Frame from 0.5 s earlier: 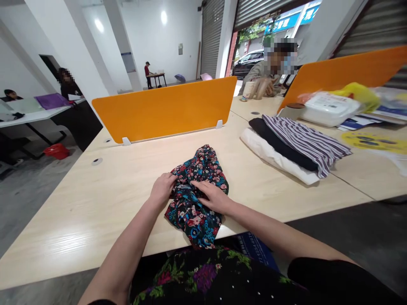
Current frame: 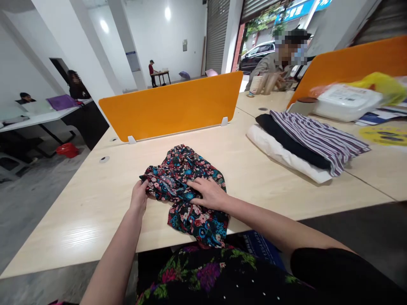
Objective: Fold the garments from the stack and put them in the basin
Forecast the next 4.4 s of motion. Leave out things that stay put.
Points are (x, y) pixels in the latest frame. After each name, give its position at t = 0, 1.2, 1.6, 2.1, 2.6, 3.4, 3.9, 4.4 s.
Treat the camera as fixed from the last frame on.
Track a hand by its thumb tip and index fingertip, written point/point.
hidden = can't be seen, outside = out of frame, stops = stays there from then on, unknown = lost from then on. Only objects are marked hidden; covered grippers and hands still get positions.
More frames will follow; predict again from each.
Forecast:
black floral blouse: (189, 191) (192, 190) (190, 192) (195, 192) (190, 189) (183, 204) (181, 205) (171, 196)
left hand: (150, 179)/(148, 180) (141, 181)/(142, 181) (142, 179)/(142, 182) (141, 180)/(142, 181) (124, 182)/(124, 185) (132, 240)/(140, 236) (147, 201)/(152, 195) (135, 196)/(134, 199)
right hand: (190, 199)/(187, 187) (251, 151)/(251, 149) (222, 173)/(219, 175) (197, 175)/(196, 165) (254, 156)/(252, 155) (225, 189)/(225, 185) (217, 191)/(211, 185) (210, 177)/(202, 174)

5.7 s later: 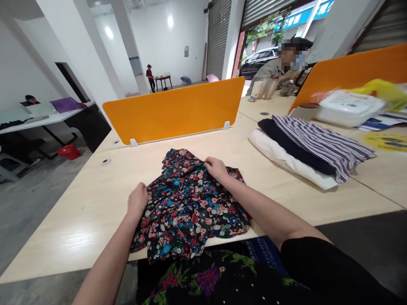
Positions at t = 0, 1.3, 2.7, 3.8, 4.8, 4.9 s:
black floral blouse: (186, 205) (182, 213) (185, 203) (185, 199) stops
left hand: (145, 188)/(146, 190) (127, 170)/(126, 171) (155, 227)/(163, 214) (167, 199)/(163, 187) (147, 213)/(149, 214) (147, 212)/(148, 215)
right hand: (206, 165)/(204, 166) (188, 169)/(190, 172) (220, 160)/(214, 158) (206, 176)/(205, 174) (259, 143)/(255, 139) (259, 149)/(257, 144)

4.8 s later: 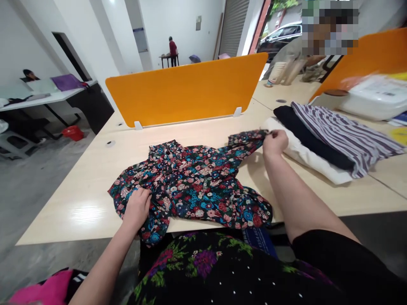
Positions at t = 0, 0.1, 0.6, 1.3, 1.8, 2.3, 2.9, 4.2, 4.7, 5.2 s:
black floral blouse: (186, 185) (187, 185) (188, 185) (193, 186) (190, 179) (199, 168) (195, 168) (197, 175) (194, 177) (186, 178)
left hand: (150, 195)/(152, 196) (151, 194)/(152, 197) (125, 188)/(126, 188) (134, 165)/(132, 160) (139, 142)/(140, 142) (147, 176)/(144, 173) (146, 191)/(144, 187) (96, 178)/(95, 179) (136, 170)/(134, 164) (134, 163)/(136, 157)
right hand: (273, 130)/(268, 127) (271, 137)/(270, 133) (222, 161)/(221, 160) (201, 152)/(204, 138) (202, 124)/(198, 124) (206, 154)/(205, 148) (205, 195)/(202, 195) (209, 237)/(200, 240) (191, 217)/(192, 217) (188, 203)/(184, 205)

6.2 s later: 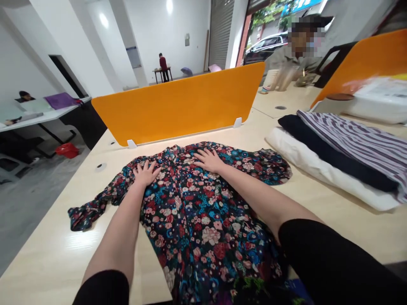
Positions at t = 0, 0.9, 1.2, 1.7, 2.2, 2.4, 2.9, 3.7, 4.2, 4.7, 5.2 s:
black floral blouse: (194, 208) (196, 206) (194, 208) (193, 212) (192, 214) (187, 214) (185, 214) (189, 223) (188, 217) (189, 212) (194, 219)
left hand: (160, 170)/(155, 163) (173, 294)/(160, 289) (167, 284)/(168, 283) (122, 289)/(114, 280) outside outside outside/(142, 300) outside (206, 286)/(220, 253) (198, 209)/(199, 197) (192, 198)/(192, 185)
right hand: (193, 164)/(193, 156) (244, 265)/(233, 240) (254, 265)/(244, 263) (261, 253)/(254, 242) (231, 280)/(227, 277) (231, 274)/(230, 277) (236, 268)/(228, 265) (242, 288)/(230, 266) (243, 283)/(236, 279) (258, 221)/(246, 221) outside/(353, 287)

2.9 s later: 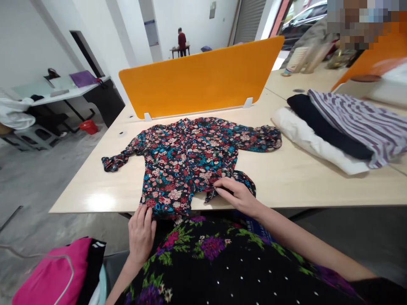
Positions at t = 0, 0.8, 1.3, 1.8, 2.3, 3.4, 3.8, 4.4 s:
black floral blouse: (187, 161) (189, 163) (189, 162) (190, 164) (193, 167) (189, 166) (187, 168) (191, 171)
left hand: (153, 221)/(153, 209) (165, 211)/(164, 205) (196, 207)/(209, 188) (198, 163)/(200, 156) (195, 159)/(196, 151) (169, 176)/(167, 164) (154, 177)/(154, 166) (159, 150)/(155, 142)
right hand: (217, 190)/(213, 191) (219, 199)/(214, 191) (220, 196)/(217, 198) (243, 173)/(234, 174) (299, 200)/(293, 201) (214, 201)/(217, 208) (227, 171)/(227, 157) (219, 142)/(222, 134)

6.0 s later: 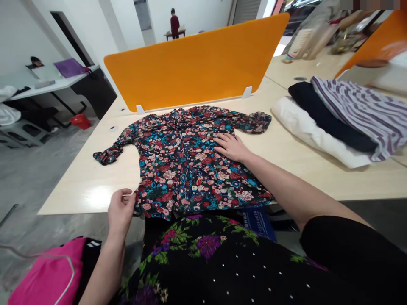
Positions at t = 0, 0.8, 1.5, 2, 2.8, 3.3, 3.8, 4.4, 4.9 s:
black floral blouse: (188, 158) (189, 159) (186, 157) (187, 156) (183, 159) (185, 161) (187, 161) (188, 164) (189, 169)
left hand: (135, 192)/(130, 192) (140, 201)/(145, 200) (136, 200)/(139, 198) (105, 199)/(102, 192) (113, 225)/(114, 216) (142, 177)/(140, 164) (144, 171)/(141, 160) (154, 152)/(151, 143) (169, 145)/(167, 135)
right hand: (214, 147)/(212, 139) (212, 148)/(210, 141) (179, 172)/(177, 175) (185, 182)/(179, 183) (184, 194)/(185, 195) (216, 157)/(215, 146) (239, 138)/(242, 139) (215, 133)/(216, 128) (245, 115)/(246, 114)

